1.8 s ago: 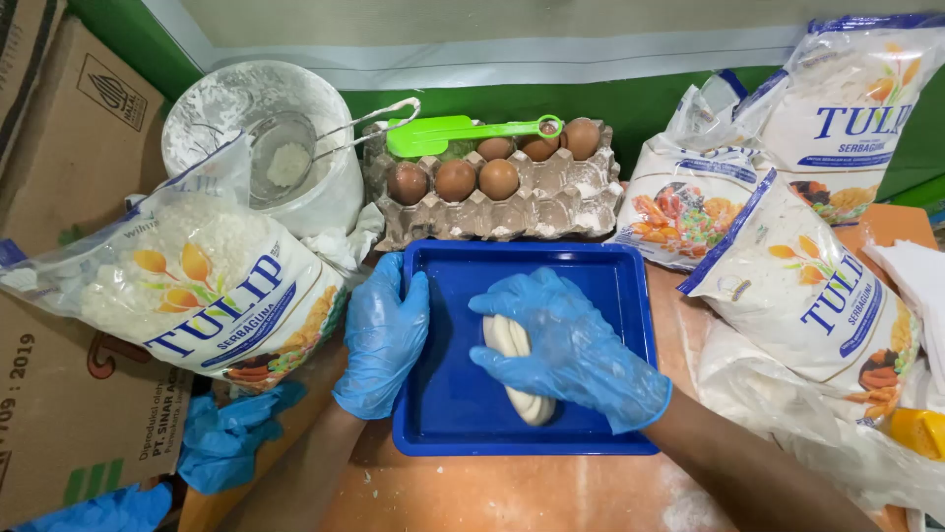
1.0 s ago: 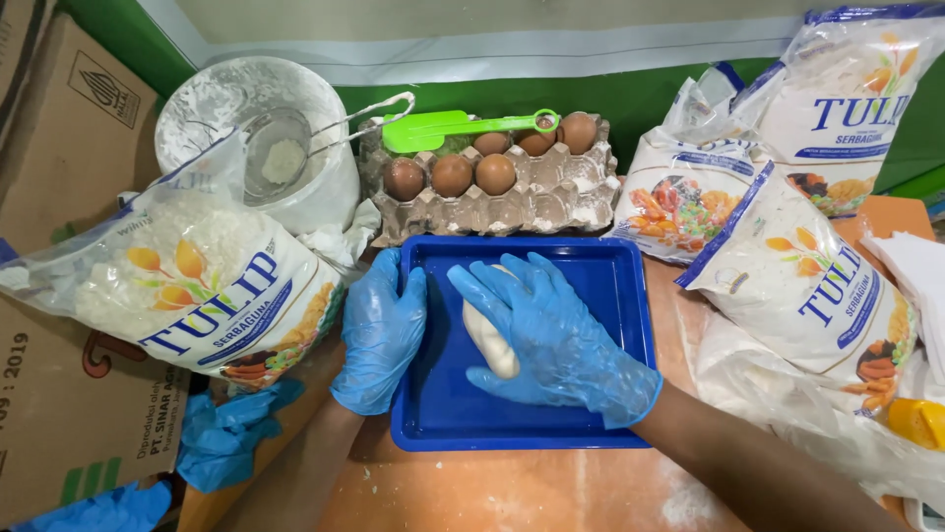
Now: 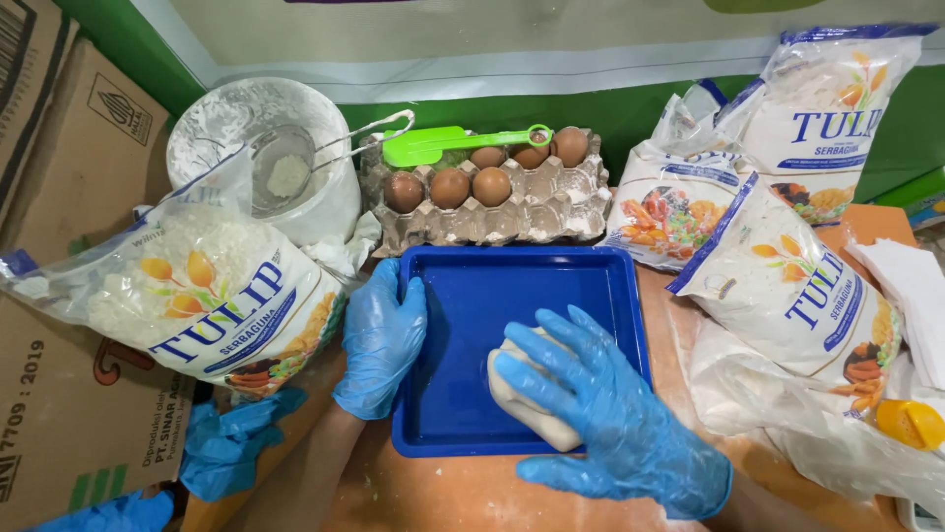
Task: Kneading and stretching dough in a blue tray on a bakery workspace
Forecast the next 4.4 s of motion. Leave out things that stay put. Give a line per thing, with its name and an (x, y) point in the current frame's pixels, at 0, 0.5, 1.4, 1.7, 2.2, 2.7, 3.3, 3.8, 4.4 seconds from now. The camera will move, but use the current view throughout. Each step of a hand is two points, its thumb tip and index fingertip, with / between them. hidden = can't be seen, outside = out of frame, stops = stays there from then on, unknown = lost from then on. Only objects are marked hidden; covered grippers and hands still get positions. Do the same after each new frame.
white dough ball: (534, 387) (509, 348) (475, 320) (524, 327) (537, 383) (526, 353) (519, 343) (516, 330) (493, 291)
right hand: (519, 473)/(501, 368) (435, 341)/(464, 332) (447, 354)/(453, 283) (508, 374)/(499, 281) (504, 454)/(493, 346) (447, 366)/(446, 290) (452, 382)/(474, 328) (470, 432)/(451, 334) (459, 339)/(465, 259)

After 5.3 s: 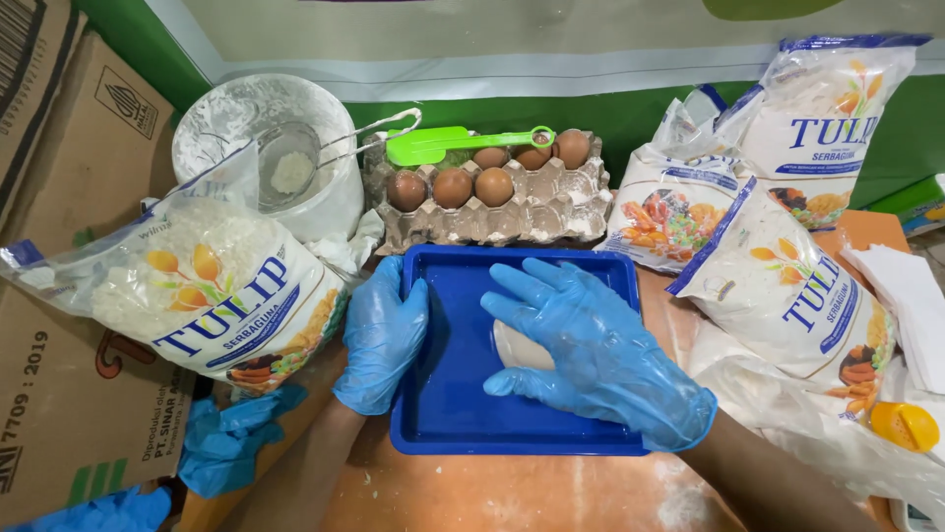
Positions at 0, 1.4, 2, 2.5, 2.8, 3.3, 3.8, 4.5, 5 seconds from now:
white dough ball: (532, 340) (514, 349) (514, 347) (514, 348) (513, 347) (521, 346) (516, 374) (536, 398) (598, 336)
right hand: (491, 389)/(486, 303) (462, 344)/(450, 279) (497, 335)/(473, 284) (469, 358)/(462, 300) (460, 340)/(445, 286) (450, 355)/(444, 314) (491, 440)/(486, 341) (540, 421)/(512, 369) (604, 358)/(636, 291)

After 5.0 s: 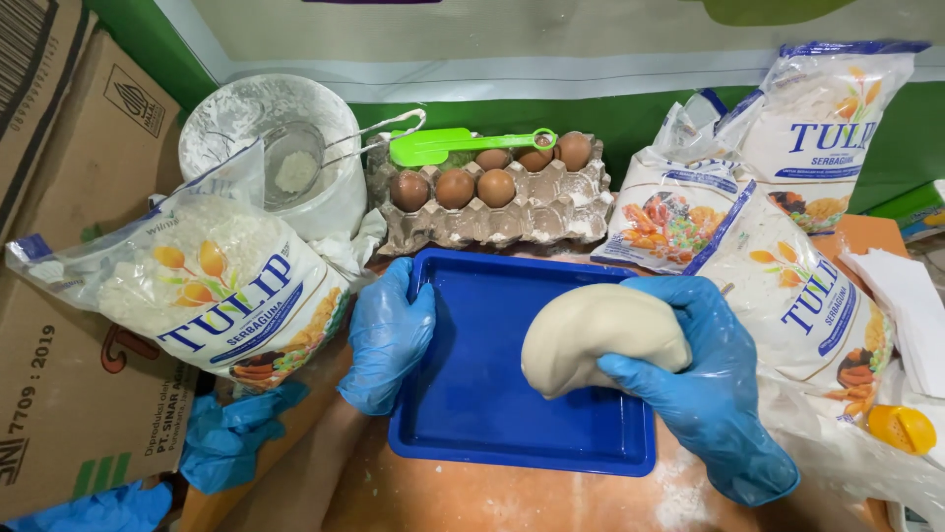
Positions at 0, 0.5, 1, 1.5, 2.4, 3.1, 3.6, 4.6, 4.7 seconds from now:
white dough ball: (598, 337) (531, 371) (548, 362) (585, 332) (507, 363) (576, 329) (542, 376) (563, 342) (577, 331)
left hand: (423, 285)/(419, 293) (420, 283)/(416, 289) (422, 279)/(419, 290) (423, 280)/(417, 285) (423, 282)/(420, 285) (429, 284)/(416, 269) (423, 282)/(418, 283) (430, 285)/(416, 267) (430, 286)/(415, 267)
right hand: (604, 359)/(636, 292) (540, 410)/(514, 326) (501, 359)/(486, 379) (597, 334)/(599, 254) (479, 418)/(481, 325) (553, 390)/(606, 233) (505, 432)/(524, 324) (538, 349)/(552, 278) (576, 354)/(583, 252)

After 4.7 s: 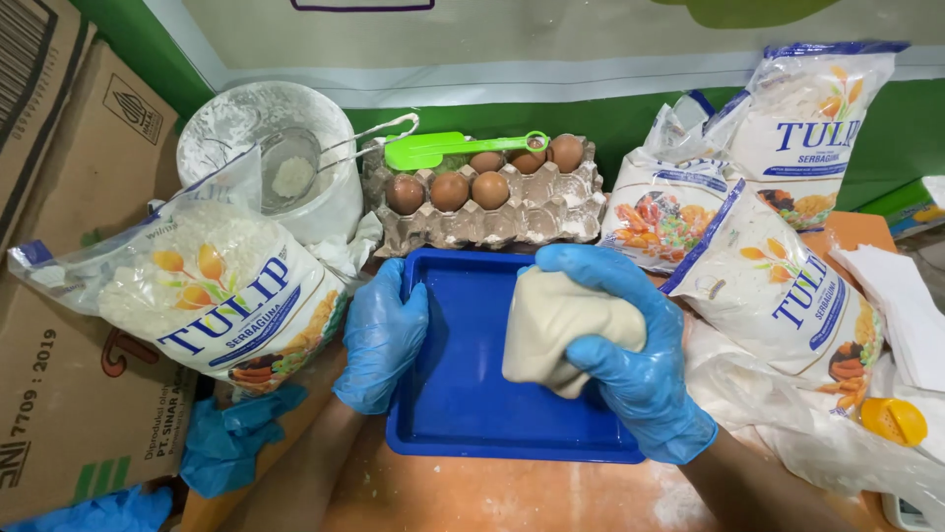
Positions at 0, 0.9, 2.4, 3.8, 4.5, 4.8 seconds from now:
white dough ball: (569, 328) (509, 368) (515, 345) (549, 353) (525, 358) (544, 352)
right hand: (567, 350)/(574, 251) (474, 441)/(468, 367) (481, 404)/(469, 326) (533, 394)/(551, 303) (497, 410)/(490, 330) (514, 362)/(529, 304)

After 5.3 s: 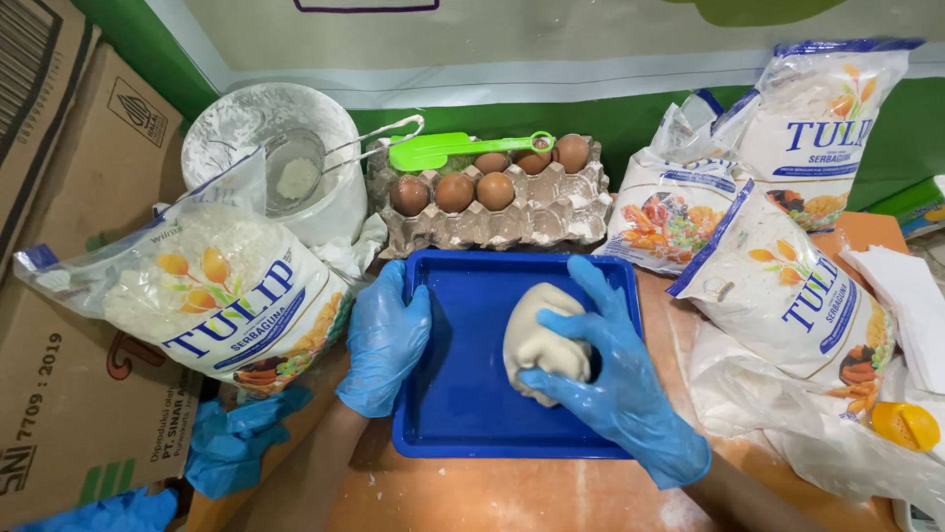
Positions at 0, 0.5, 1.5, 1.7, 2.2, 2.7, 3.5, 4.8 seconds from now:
white dough ball: (546, 343) (552, 364) (547, 344) (552, 353) (520, 347) (569, 339) (509, 357) (568, 358)
left hand: (418, 284)/(414, 292) (419, 284)/(416, 290) (419, 286)/(417, 291) (421, 286)/(417, 293) (421, 285)/(415, 295) (418, 286)/(415, 292) (421, 285)/(418, 283) (426, 288)/(415, 272)
right hand: (529, 382)/(548, 319) (512, 434)/(504, 345) (519, 402)/(540, 323) (519, 404)/(527, 298) (490, 391)/(494, 325) (543, 363)/(561, 292) (473, 428)/(475, 333) (542, 352)/(548, 293)

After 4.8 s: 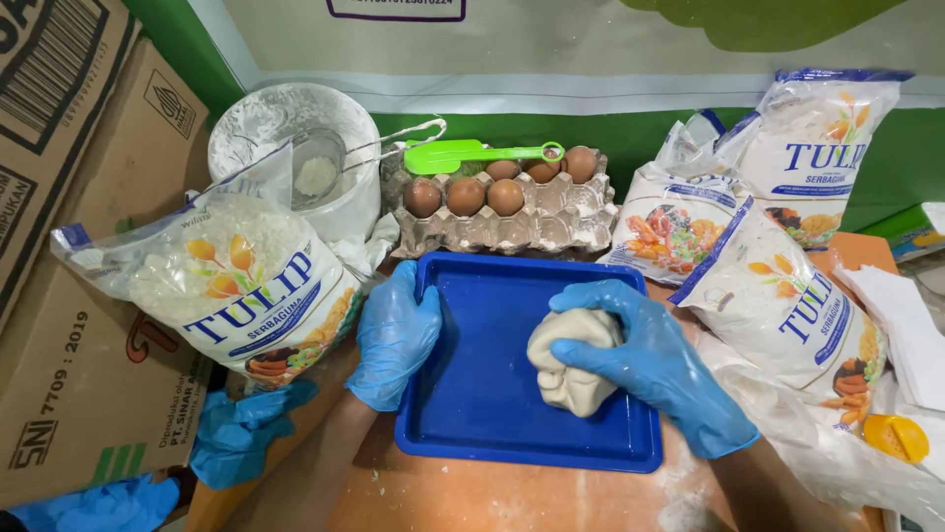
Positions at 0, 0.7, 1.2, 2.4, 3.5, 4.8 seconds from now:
white dough ball: (576, 359) (541, 352) (532, 346) (534, 336) (501, 357) (548, 382)
right hand: (551, 352)/(557, 296) (505, 432)/(507, 304) (517, 397)/(510, 309) (529, 406)/(536, 343) (475, 417)/(479, 303) (494, 428)/(510, 338)

